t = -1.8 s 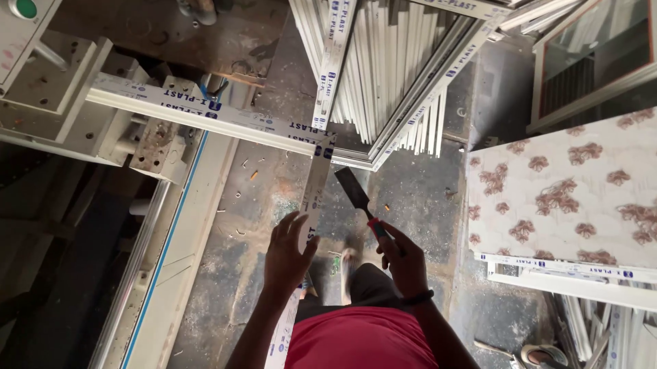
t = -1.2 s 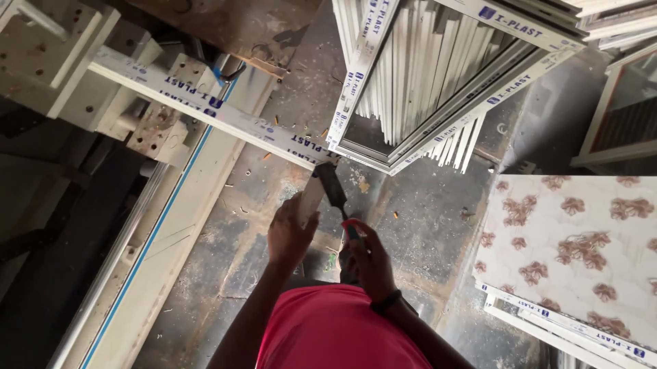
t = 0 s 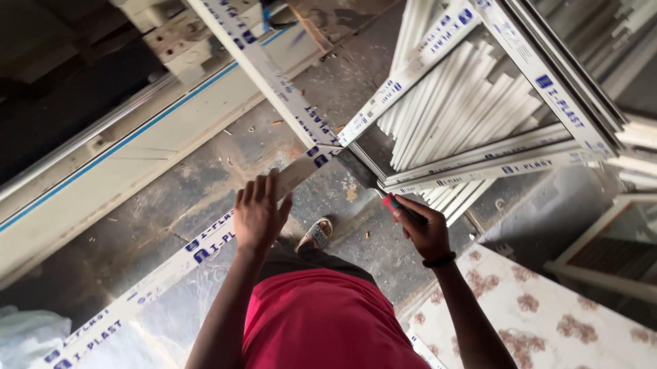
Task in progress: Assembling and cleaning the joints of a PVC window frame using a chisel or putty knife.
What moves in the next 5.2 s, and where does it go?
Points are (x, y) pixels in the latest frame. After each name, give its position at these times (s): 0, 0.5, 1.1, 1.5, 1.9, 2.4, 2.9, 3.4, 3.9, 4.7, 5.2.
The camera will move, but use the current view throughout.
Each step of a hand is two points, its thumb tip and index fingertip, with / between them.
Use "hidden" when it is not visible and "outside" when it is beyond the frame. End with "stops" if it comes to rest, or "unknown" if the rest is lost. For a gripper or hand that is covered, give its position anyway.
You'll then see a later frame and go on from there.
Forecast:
chisel with red and teal handle: (378, 189) (385, 184) (390, 169) (390, 165) (390, 162) (391, 159) (372, 154) (314, 149) (383, 109) (390, 118) (363, 122)
left hand: (290, 194)/(274, 172) (294, 193)/(272, 175) (241, 178)/(250, 189) (242, 178)/(251, 186) (242, 179)/(251, 188) (240, 178)/(250, 190) (245, 179)/(256, 190) (245, 179)/(255, 190) (297, 164)/(281, 174) (340, 160)/(308, 148) (281, 204)/(226, 200)
right hand: (398, 215)/(397, 196) (409, 204)/(406, 187) (421, 182)/(409, 166) (420, 174)/(409, 160) (419, 169)/(407, 157) (423, 165)/(410, 153) (401, 159)/(388, 146) (356, 150)/(341, 140) (405, 124)/(396, 113) (416, 129)/(407, 117) (390, 144)/(379, 125)

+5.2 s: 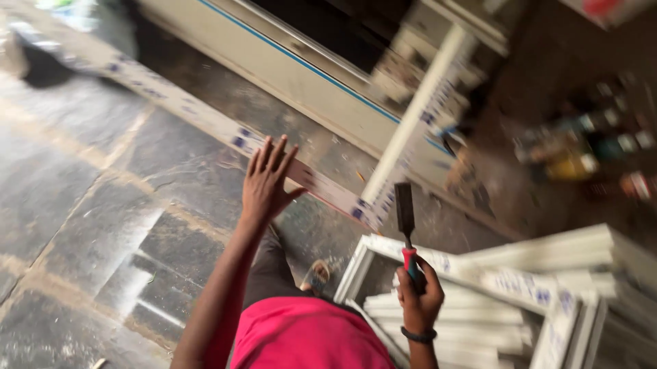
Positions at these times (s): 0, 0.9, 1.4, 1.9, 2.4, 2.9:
chisel with red and teal handle: (408, 238) (222, 89) (164, 50) (111, 9) outside outside
left hand: (305, 193)/(295, 145) (218, 171)/(219, 136) (100, 94)/(99, 89) outside outside outside
right hand: (400, 271)/(411, 255) (228, 127)/(241, 105) (171, 81)/(180, 61) (112, 31)/(129, 20) outside outside

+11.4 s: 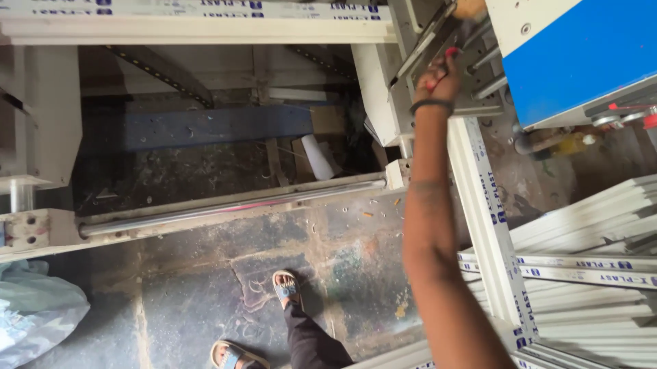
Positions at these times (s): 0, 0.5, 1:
chisel with red and teal handle: (452, 49) (418, 89) (341, 174)
small brown ball: (469, 7) (417, 28) (320, 113)
right hand: (449, 59)/(447, 56) (417, 105)/(413, 105) (344, 196)/(345, 197)

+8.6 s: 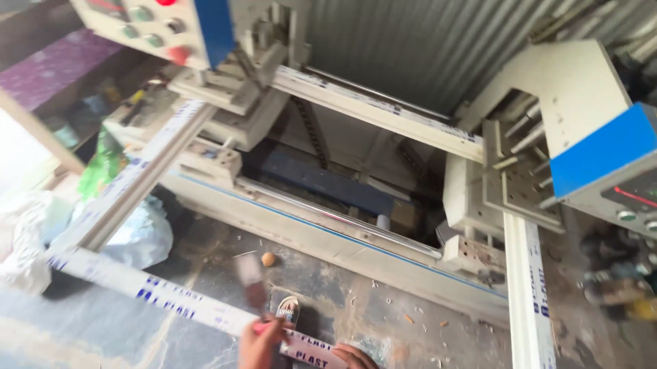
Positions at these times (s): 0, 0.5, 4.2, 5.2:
chisel with red and teal handle: (259, 305) (296, 343) (335, 305) (333, 309)
left hand: (276, 320)/(281, 320) (307, 339)/(319, 351) unknown
right hand: (341, 363)/(336, 350) outside (331, 345)/(341, 339) (339, 330)/(350, 321)

